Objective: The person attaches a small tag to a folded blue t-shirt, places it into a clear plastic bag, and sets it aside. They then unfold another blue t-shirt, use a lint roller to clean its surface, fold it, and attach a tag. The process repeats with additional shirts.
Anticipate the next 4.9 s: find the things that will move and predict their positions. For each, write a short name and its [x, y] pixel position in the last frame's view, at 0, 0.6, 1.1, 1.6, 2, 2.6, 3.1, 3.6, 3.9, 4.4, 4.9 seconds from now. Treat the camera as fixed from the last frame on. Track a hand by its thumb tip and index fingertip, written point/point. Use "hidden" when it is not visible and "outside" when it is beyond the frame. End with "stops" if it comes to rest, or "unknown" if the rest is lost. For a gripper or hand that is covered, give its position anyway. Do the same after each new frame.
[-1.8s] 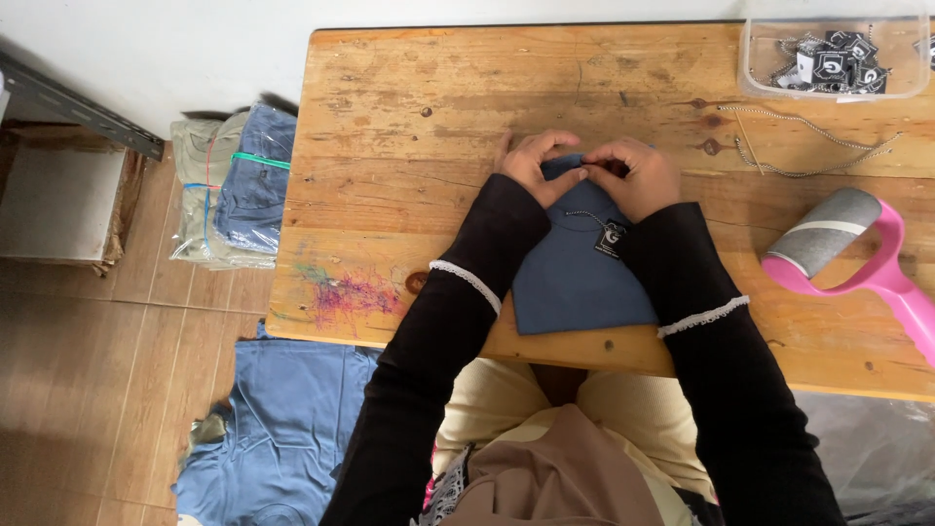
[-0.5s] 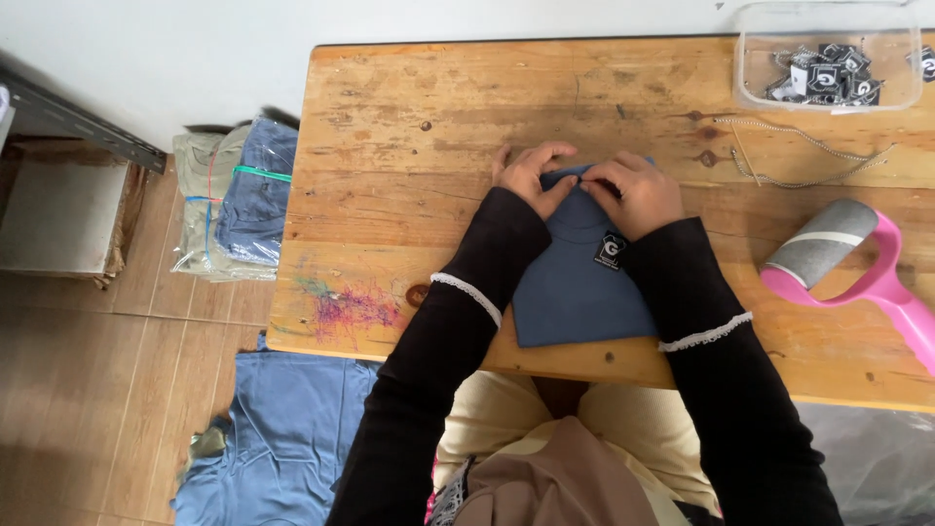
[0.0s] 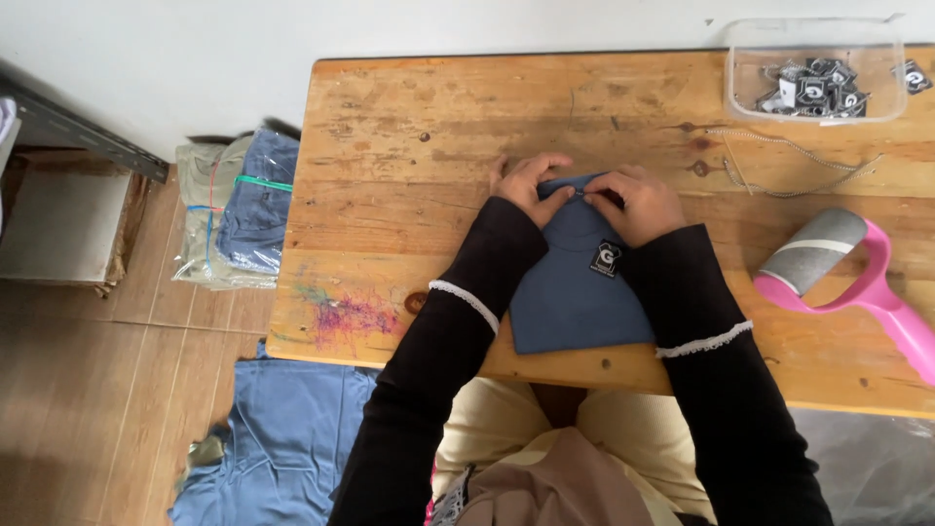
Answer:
small black logo tag with ball chain: [606, 259] [606, 263] [607, 260] [605, 260] [604, 260] [605, 260] [604, 259] [607, 259] [605, 259] [571, 207] [579, 213]
left hand: [571, 197]/[568, 169] [573, 198]/[569, 168] [553, 209]/[551, 199] [556, 207]/[553, 197] [560, 204]/[556, 196] [562, 197]/[558, 193] [559, 197]/[555, 196] [557, 198]/[548, 186] [603, 262]/[598, 242] [571, 206]/[574, 193] [575, 208]/[574, 181]
right hand: [590, 199]/[592, 193] [586, 200]/[587, 187] [587, 201]/[589, 193] [584, 199]/[589, 193] [584, 197]/[589, 189] [580, 194]/[584, 190] [580, 195]/[583, 189] [640, 257]/[648, 237] [638, 244]/[641, 237] [616, 218]/[610, 199] [605, 206]/[604, 191]

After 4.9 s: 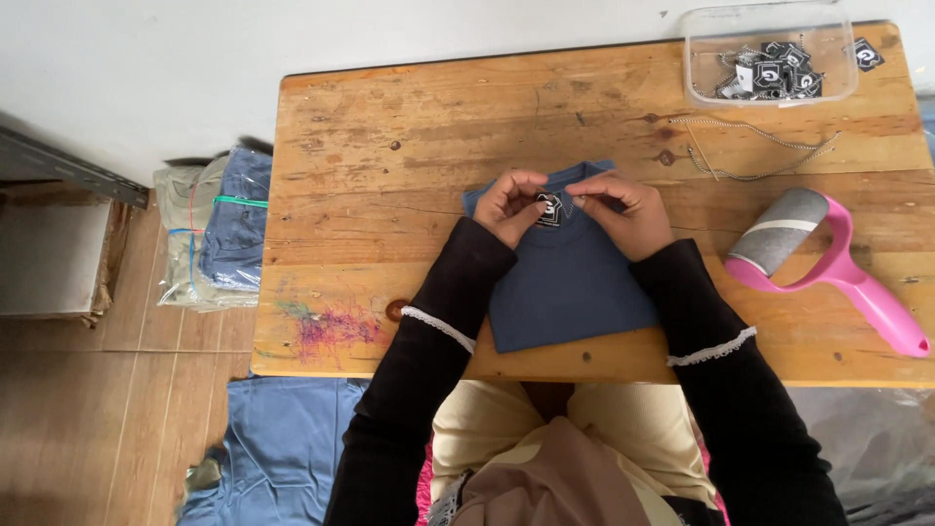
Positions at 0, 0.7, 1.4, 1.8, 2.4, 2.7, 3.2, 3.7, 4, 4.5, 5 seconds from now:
small black logo tag with ball chain: [548, 209] [558, 209] [561, 209] [561, 209] [564, 205] [577, 217] [576, 219] [564, 210] [551, 207] stops
left hand: [545, 203]/[541, 177] [557, 200]/[555, 181] [560, 199]/[557, 182] [558, 202]/[556, 190] [550, 193]/[545, 197] [526, 184]/[519, 189] [526, 199]/[520, 188] [522, 180]/[518, 179] [540, 173]/[539, 170] [542, 191]/[542, 169] [544, 187]/[542, 182]
right hand: [571, 200]/[569, 186] [569, 197]/[568, 193] [569, 199]/[567, 193] [569, 197]/[563, 191] [570, 197]/[566, 184] [586, 197]/[586, 175] [555, 197]/[553, 188] [556, 194]/[557, 183] [545, 193]/[546, 175] [548, 183]/[551, 173] [552, 182]/[559, 163]

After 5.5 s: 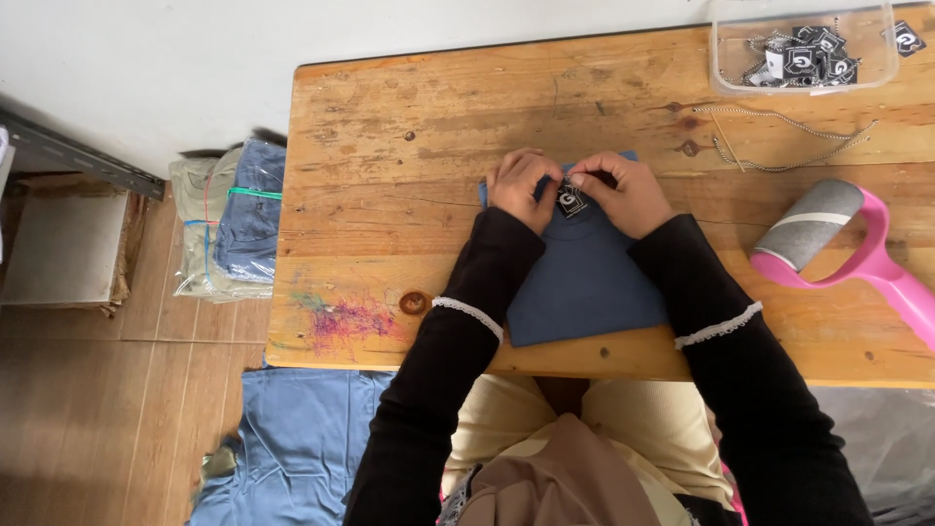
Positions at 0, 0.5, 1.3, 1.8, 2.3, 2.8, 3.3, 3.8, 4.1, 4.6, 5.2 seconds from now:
left hand: [556, 180]/[558, 181] [571, 180]/[563, 176] [559, 173]/[555, 177] [571, 181]/[564, 162] [562, 192]/[555, 165] [564, 193]/[560, 171] [565, 187]/[559, 178] [558, 184]/[552, 183] [556, 182]/[552, 188] [552, 188]/[550, 189] [538, 194]/[531, 195]
right hand: [574, 178]/[573, 173] [573, 169]/[570, 173] [576, 186]/[574, 167] [572, 186]/[575, 155] [568, 189]/[562, 188] [574, 184]/[577, 169] [575, 184]/[569, 178] [574, 186]/[572, 183] [568, 184]/[568, 180] [568, 186]/[565, 183] [580, 189]/[573, 193]

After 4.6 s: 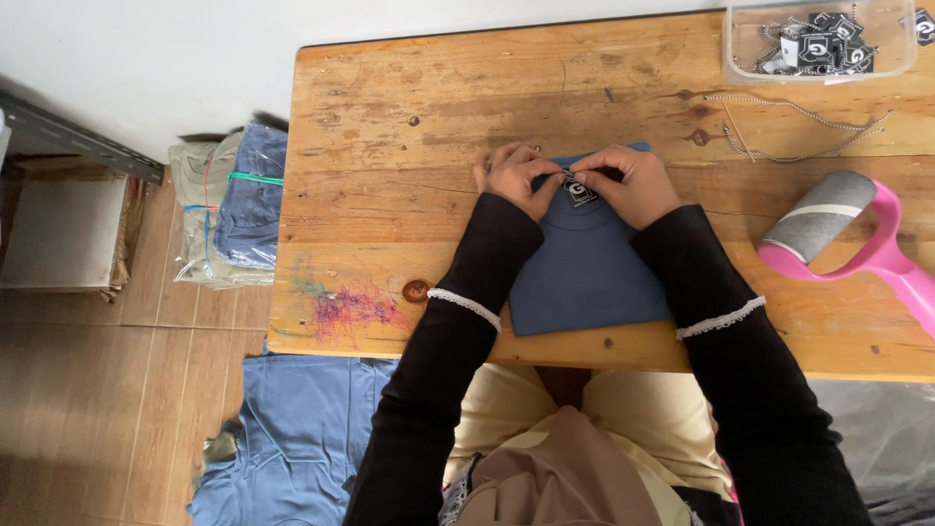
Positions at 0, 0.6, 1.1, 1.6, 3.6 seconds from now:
small black logo tag with ball chain: [580, 191] [581, 191] [579, 189] [596, 204] hidden
clear plastic bag: hidden hidden hidden outside [588, 287]
left hand: [560, 175]/[557, 176] [545, 181]/[538, 183] [540, 183]/[533, 165] [598, 285]/[583, 215] [539, 354]/[494, 299]
right hand: [576, 174]/[573, 170] [588, 176]/[582, 180] [595, 191]/[583, 173] [596, 285]/[617, 217] [562, 342]/[542, 304]

